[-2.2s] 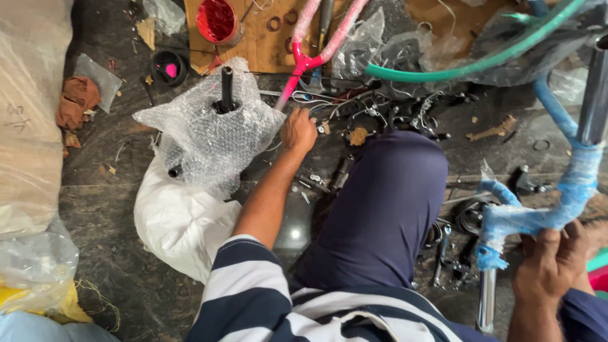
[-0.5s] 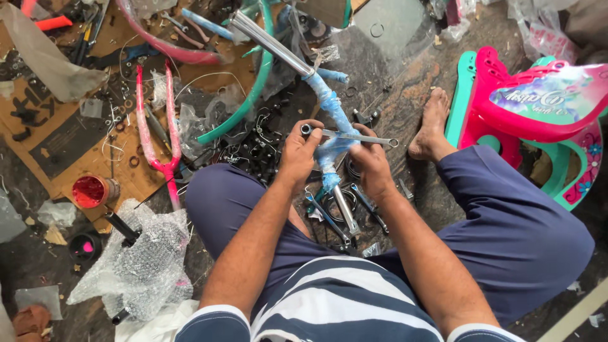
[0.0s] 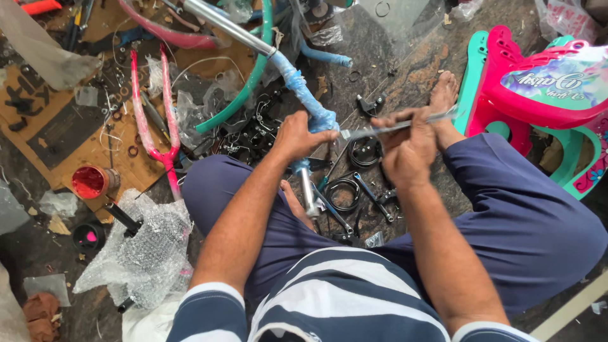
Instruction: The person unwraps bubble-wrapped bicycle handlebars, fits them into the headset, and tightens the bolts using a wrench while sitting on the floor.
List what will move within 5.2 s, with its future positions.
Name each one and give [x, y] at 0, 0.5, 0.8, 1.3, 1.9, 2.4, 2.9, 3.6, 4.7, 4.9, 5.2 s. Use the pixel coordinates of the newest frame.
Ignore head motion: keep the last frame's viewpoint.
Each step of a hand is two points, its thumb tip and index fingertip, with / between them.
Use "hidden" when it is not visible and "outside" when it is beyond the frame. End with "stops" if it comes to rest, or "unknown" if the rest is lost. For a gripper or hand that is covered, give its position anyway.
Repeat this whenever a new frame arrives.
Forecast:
blue-wrapped chrome handlebar with stem: [323, 122] [334, 124] [334, 128] [333, 128] [274, 178] [270, 187] [268, 198] [271, 200] [267, 205] [260, 208] [260, 210]
steel ring wrench: [399, 125] [392, 148] [390, 143] [359, 128] [290, 170] [293, 187] [294, 205] [296, 219] [321, 162] [368, 148] [325, 203]
left hand: [337, 139]/[311, 121] [334, 137]/[319, 130] [332, 140]/[319, 133] [334, 137]/[319, 139] [266, 194]/[257, 181] [259, 199]/[256, 194] [254, 211]/[241, 196] [244, 203]/[236, 192] [272, 209]/[266, 195] [244, 215]/[245, 206] [255, 220]/[248, 202]
right hand: [418, 110]/[395, 116] [353, 150]/[366, 151] [354, 149]/[365, 148] [339, 143]/[348, 130] [283, 197]/[295, 174] [280, 202]/[290, 181] [295, 200]/[287, 183] [285, 209]/[284, 187] [304, 208]/[295, 199] [345, 176]/[325, 170] [308, 204]/[302, 186]

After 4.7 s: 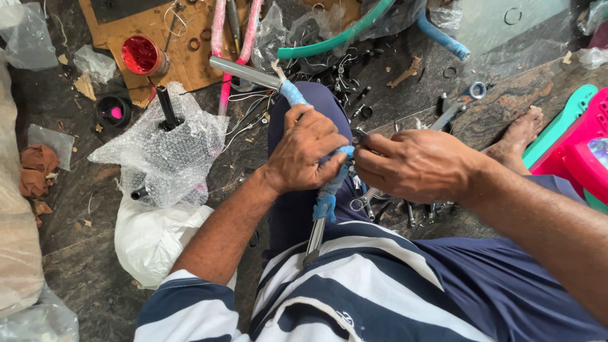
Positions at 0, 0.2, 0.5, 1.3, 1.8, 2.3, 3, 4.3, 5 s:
blue-wrapped chrome handlebar with stem: [340, 154] [338, 154] [338, 155] [336, 156] [335, 149] [338, 152] [338, 149] [349, 118] [355, 116]
steel ring wrench: [423, 138] [469, 146] [400, 179] [367, 153] [357, 135] [370, 137] [477, 146] [512, 177] [492, 170]
left hand: [344, 161]/[344, 144] [321, 153]/[321, 144] [331, 162]/[327, 142] [329, 143]/[322, 140] [328, 140]/[319, 135] [325, 167]/[334, 142] [329, 161]/[333, 140] [341, 133]/[336, 115] [346, 131]/[337, 115]
right hand: [378, 174]/[373, 161] [424, 163]/[408, 148] [379, 172]/[387, 152] [349, 159]/[359, 153] [350, 144]/[369, 149] [355, 148]/[356, 140] [451, 169]/[446, 165] [507, 180]/[515, 153] [496, 176]/[486, 164]

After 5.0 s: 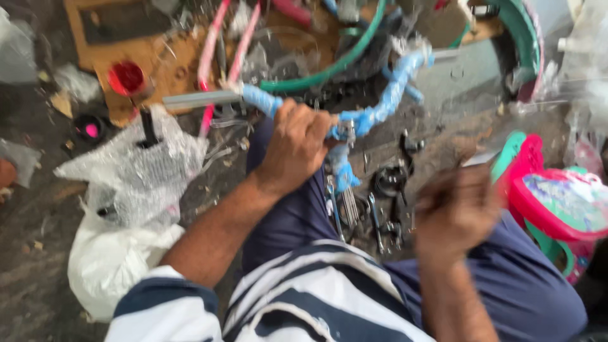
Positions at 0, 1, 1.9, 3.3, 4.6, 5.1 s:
blue-wrapped chrome handlebar with stem: [346, 125] [385, 136] [375, 136] [372, 144] [375, 139] [371, 140]
steel ring wrench: [464, 173] [410, 126] [410, 147] [436, 147] [390, 173] [434, 132]
left hand: [337, 140]/[331, 124] [382, 153]/[385, 116] [378, 150]/[359, 135] [373, 154]/[360, 140] [371, 150]/[361, 142] [376, 153]/[356, 143]
right hand: [468, 177]/[458, 169] [385, 156]/[394, 146] [393, 163]/[396, 156] [393, 154]/[402, 161] [378, 160]/[379, 166] [392, 149]/[398, 152]

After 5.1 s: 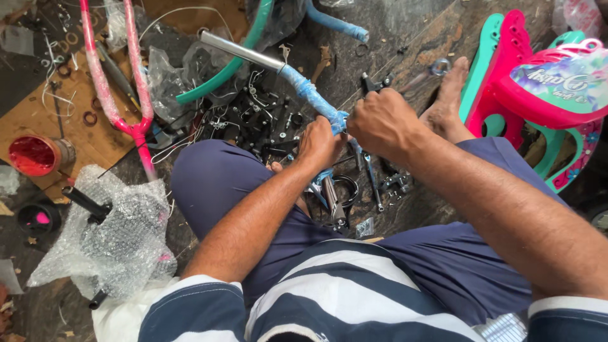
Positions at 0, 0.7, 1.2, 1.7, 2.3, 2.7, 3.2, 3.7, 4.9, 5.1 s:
blue-wrapped chrome handlebar with stem: [339, 121] [348, 128] [349, 128] [346, 128] [350, 124] [352, 124] [351, 126] [347, 118] [348, 131] [343, 127]
steel ring wrench: [399, 93] [389, 158] [422, 119] [387, 154] [416, 111] [416, 104] [398, 112] [372, 150] [370, 167] [356, 158]
left hand: [350, 134]/[325, 130] [344, 136]/[330, 128] [349, 143]/[332, 133] [343, 141]/[331, 133] [357, 139]/[337, 124] [361, 139]/[339, 124] [359, 138]/[340, 126] [354, 136]/[335, 125] stops
right hand: [360, 131]/[368, 130] [358, 150]/[371, 156] [365, 144]/[383, 144] [356, 139]/[366, 143] [359, 138]/[377, 135] [374, 129]/[377, 129] [387, 128]/[418, 117] [361, 152]/[371, 139] [362, 166]/[368, 166] [345, 163]/[351, 162]

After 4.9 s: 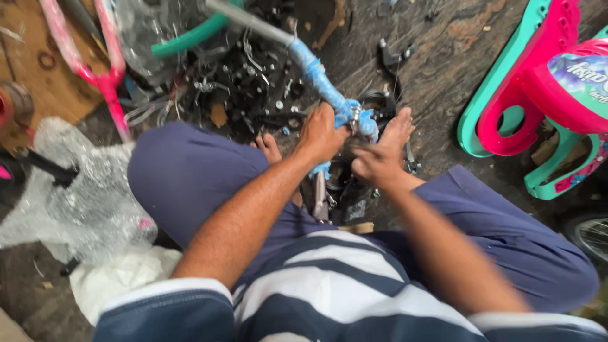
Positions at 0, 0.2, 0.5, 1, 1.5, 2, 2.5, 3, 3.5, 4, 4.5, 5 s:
blue-wrapped chrome handlebar with stem: [350, 112] [344, 108] [349, 105] [349, 108] [352, 116] [349, 104] [348, 105] [349, 99] [352, 102] [355, 111] [349, 120] [350, 113]
steel ring wrench: [371, 152] [355, 141] [391, 146] [425, 108] [379, 150] [410, 133] [410, 117] [359, 130] [425, 124] [414, 110] [417, 135] [349, 144]
left hand: [348, 128]/[333, 112] [345, 127]/[331, 108] [347, 124]/[332, 108] [351, 128]/[334, 118] [349, 129]/[334, 117] [348, 120]/[331, 106] [347, 124]/[334, 117] [346, 121]/[331, 102] [351, 120]/[336, 107] [358, 128]/[343, 123] [349, 131]/[339, 124] [342, 129]/[328, 124]
right hand: [363, 152]/[368, 150] [343, 146]/[348, 144] [385, 149]/[384, 141] [403, 116]/[419, 123] [365, 143]/[376, 139] [382, 136]/[385, 133] [392, 129]/[422, 127] [353, 129]/[380, 112] [390, 131]/[400, 129] [417, 122]/[441, 117] [426, 144]/[451, 143] [347, 142]/[350, 145]

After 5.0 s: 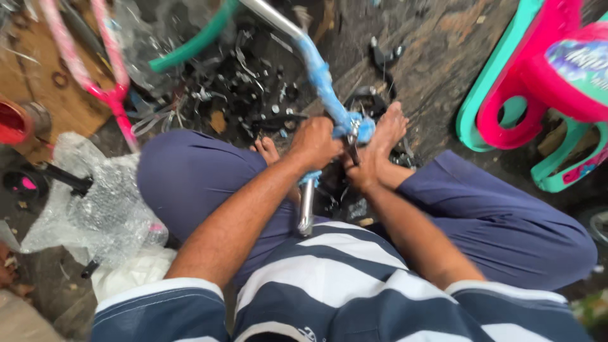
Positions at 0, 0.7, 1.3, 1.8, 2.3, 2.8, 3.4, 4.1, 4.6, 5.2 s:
blue-wrapped chrome handlebar with stem: [350, 124] [348, 118] [345, 131] [343, 124] [350, 126] [345, 124] [335, 130] [348, 117] [351, 124] [340, 133]
steel ring wrench: [354, 154] [420, 128] [396, 156] [358, 164] [419, 147] [410, 141] [371, 159] [416, 137] [416, 135] [397, 152]
left hand: [343, 140]/[329, 136] [353, 133]/[337, 129] [341, 145]/[334, 139] [345, 139]/[330, 135] [347, 137]/[337, 134] [342, 140]/[332, 139] [325, 142]/[316, 142] [346, 132]/[333, 130] [346, 142]/[337, 139] [340, 146]/[333, 141]
right hand: [352, 152]/[356, 154] [379, 138]/[395, 135] [382, 164]/[403, 170] [352, 163]/[356, 150] [384, 149]/[389, 146] [377, 148]/[393, 148] [358, 161]/[370, 163] [375, 146]/[379, 144] [414, 151]/[441, 150] [405, 162]/[427, 162]

